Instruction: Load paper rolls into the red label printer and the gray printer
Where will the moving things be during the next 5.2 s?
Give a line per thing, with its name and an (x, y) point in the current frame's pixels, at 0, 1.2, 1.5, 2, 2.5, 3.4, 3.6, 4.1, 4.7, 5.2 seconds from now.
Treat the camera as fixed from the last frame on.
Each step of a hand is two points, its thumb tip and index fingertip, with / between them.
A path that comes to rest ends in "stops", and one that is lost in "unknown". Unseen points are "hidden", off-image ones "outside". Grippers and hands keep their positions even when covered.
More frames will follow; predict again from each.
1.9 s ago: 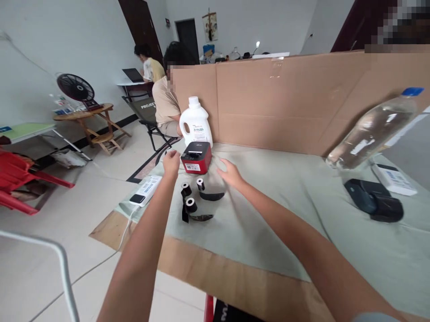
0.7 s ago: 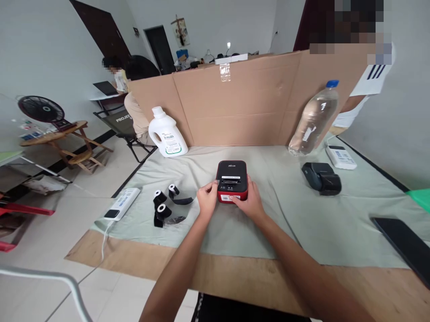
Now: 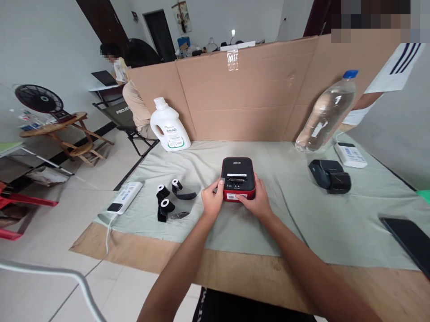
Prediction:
left hand: (221, 180)/(225, 180) (225, 185)/(230, 184) (223, 181)/(229, 183) (225, 183)/(230, 186) (226, 185)/(231, 185) (226, 186)/(232, 179) (234, 189)/(237, 181) (235, 189)/(239, 182) (232, 189)/(233, 176) (221, 182)/(221, 170)
right hand: (238, 193)/(253, 170) (245, 192)/(253, 173) (245, 191)/(253, 173) (246, 191)/(253, 174) (246, 190)/(254, 172) (246, 190)/(258, 168) (246, 190)/(258, 168) (254, 180)/(247, 175) (240, 178)/(240, 178) (216, 156)/(216, 148)

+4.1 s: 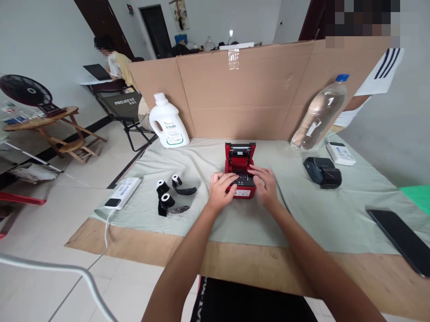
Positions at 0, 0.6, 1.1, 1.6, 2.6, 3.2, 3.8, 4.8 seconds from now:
black paper roll with white core: (162, 187) (162, 187) (162, 187) (162, 187) (217, 168) (223, 172) (224, 174) (236, 166)
thin black paper roll: hidden hidden (221, 153) (181, 172) (184, 167) stops
left hand: (235, 184)/(238, 177) (232, 184)/(233, 171) (222, 177)/(222, 165) (229, 178)/(221, 161) (214, 172)/(215, 166) (223, 177)/(221, 168) (227, 183)/(218, 164) (228, 180)/(226, 169)
right hand: (254, 174)/(247, 170) (239, 173)/(239, 174) (218, 151)/(217, 144) (181, 169)/(180, 167) (217, 167)/(217, 160) (228, 177)/(226, 167) (228, 180)/(219, 161) (247, 165)/(243, 164)

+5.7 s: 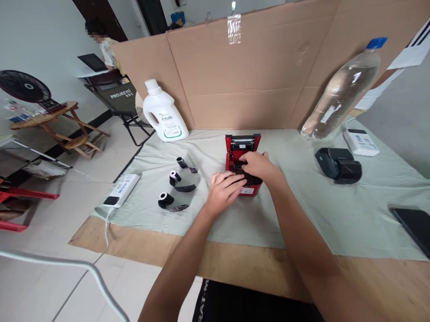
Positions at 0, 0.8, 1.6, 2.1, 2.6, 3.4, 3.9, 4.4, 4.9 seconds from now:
red and black label printer: (243, 167) (243, 169) (242, 170) (242, 172) (241, 170) (244, 172) (179, 138) (168, 148) (167, 147)
thin black paper roll: (182, 163) (182, 163) (182, 163) (190, 166) (167, 151) (149, 192) stops
left hand: (241, 187)/(248, 182) (243, 187)/(243, 174) (239, 184)/(231, 168) (194, 163)/(192, 154) (168, 159)/(166, 160) (212, 173)/(214, 170) (163, 138)/(168, 136) (154, 143)/(156, 144) (150, 155)/(142, 146)
right hand: (246, 165)/(241, 168) (256, 165)/(254, 153) (256, 167)/(254, 154) (264, 167)/(257, 159) (263, 166)/(257, 160) (257, 187)/(256, 170) (187, 157)/(188, 138) (173, 158)/(175, 143) (258, 169)/(257, 164)

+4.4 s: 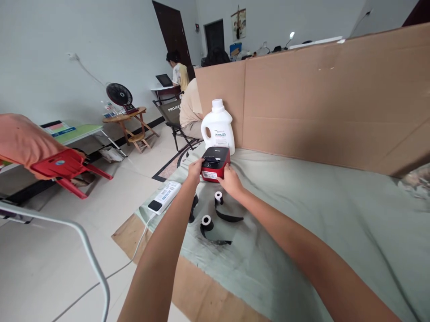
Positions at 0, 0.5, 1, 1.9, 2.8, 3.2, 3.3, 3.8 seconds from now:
dark gray portable printer: outside outside outside (300, 228) (296, 227) (299, 230) (301, 229) (301, 224)
left hand: (204, 158)/(205, 159) (205, 174)/(199, 163) (303, 301)/(310, 276) (304, 305)/(312, 281) (274, 228)/(285, 217) (278, 222)/(285, 216) (285, 223)/(284, 213) (289, 225)/(286, 214)
right hand: (217, 177)/(223, 162) (339, 228)/(334, 218) outside (294, 233)/(329, 219) (331, 238)/(321, 219) (337, 241)/(318, 221) (337, 238)/(319, 217) (309, 221)/(303, 216)

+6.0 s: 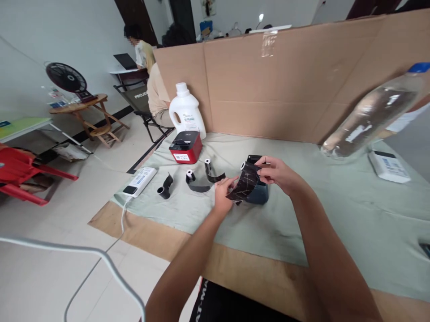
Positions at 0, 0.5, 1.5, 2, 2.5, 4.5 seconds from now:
dark gray portable printer: (258, 186) (258, 186) (256, 181) (255, 190) (249, 188) (354, 182)
black paper roll with white core: (247, 174) (256, 180) (255, 187) (256, 198) hidden hidden
left hand: (238, 184)/(240, 181) (246, 192)/(241, 200) (249, 205)/(257, 191) (246, 204)/(257, 201) (245, 215)/(246, 222) (174, 141)/(177, 143)
right hand: (257, 174)/(258, 167) (266, 179)/(260, 177) (264, 162)/(263, 155) (260, 178)/(257, 172) (242, 189)/(252, 168) (186, 153)/(191, 136)

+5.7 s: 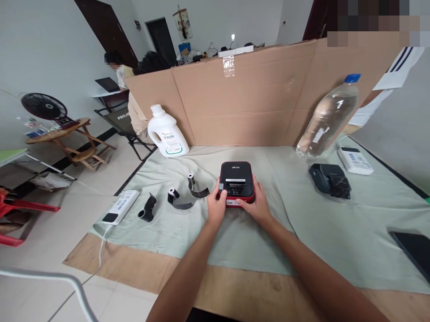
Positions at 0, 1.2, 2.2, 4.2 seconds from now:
black paper roll with white core: hidden (236, 187) (232, 179) (145, 193)
black paper roll with white core: (173, 194) (173, 194) (173, 194) (177, 186)
left hand: (223, 190)/(222, 178) (220, 191)/(226, 191) (221, 190)/(226, 190) (225, 190)/(228, 188)
right hand: (237, 198)/(250, 174) (236, 199)/(254, 173) (234, 178)/(233, 181) (181, 180)/(182, 177)

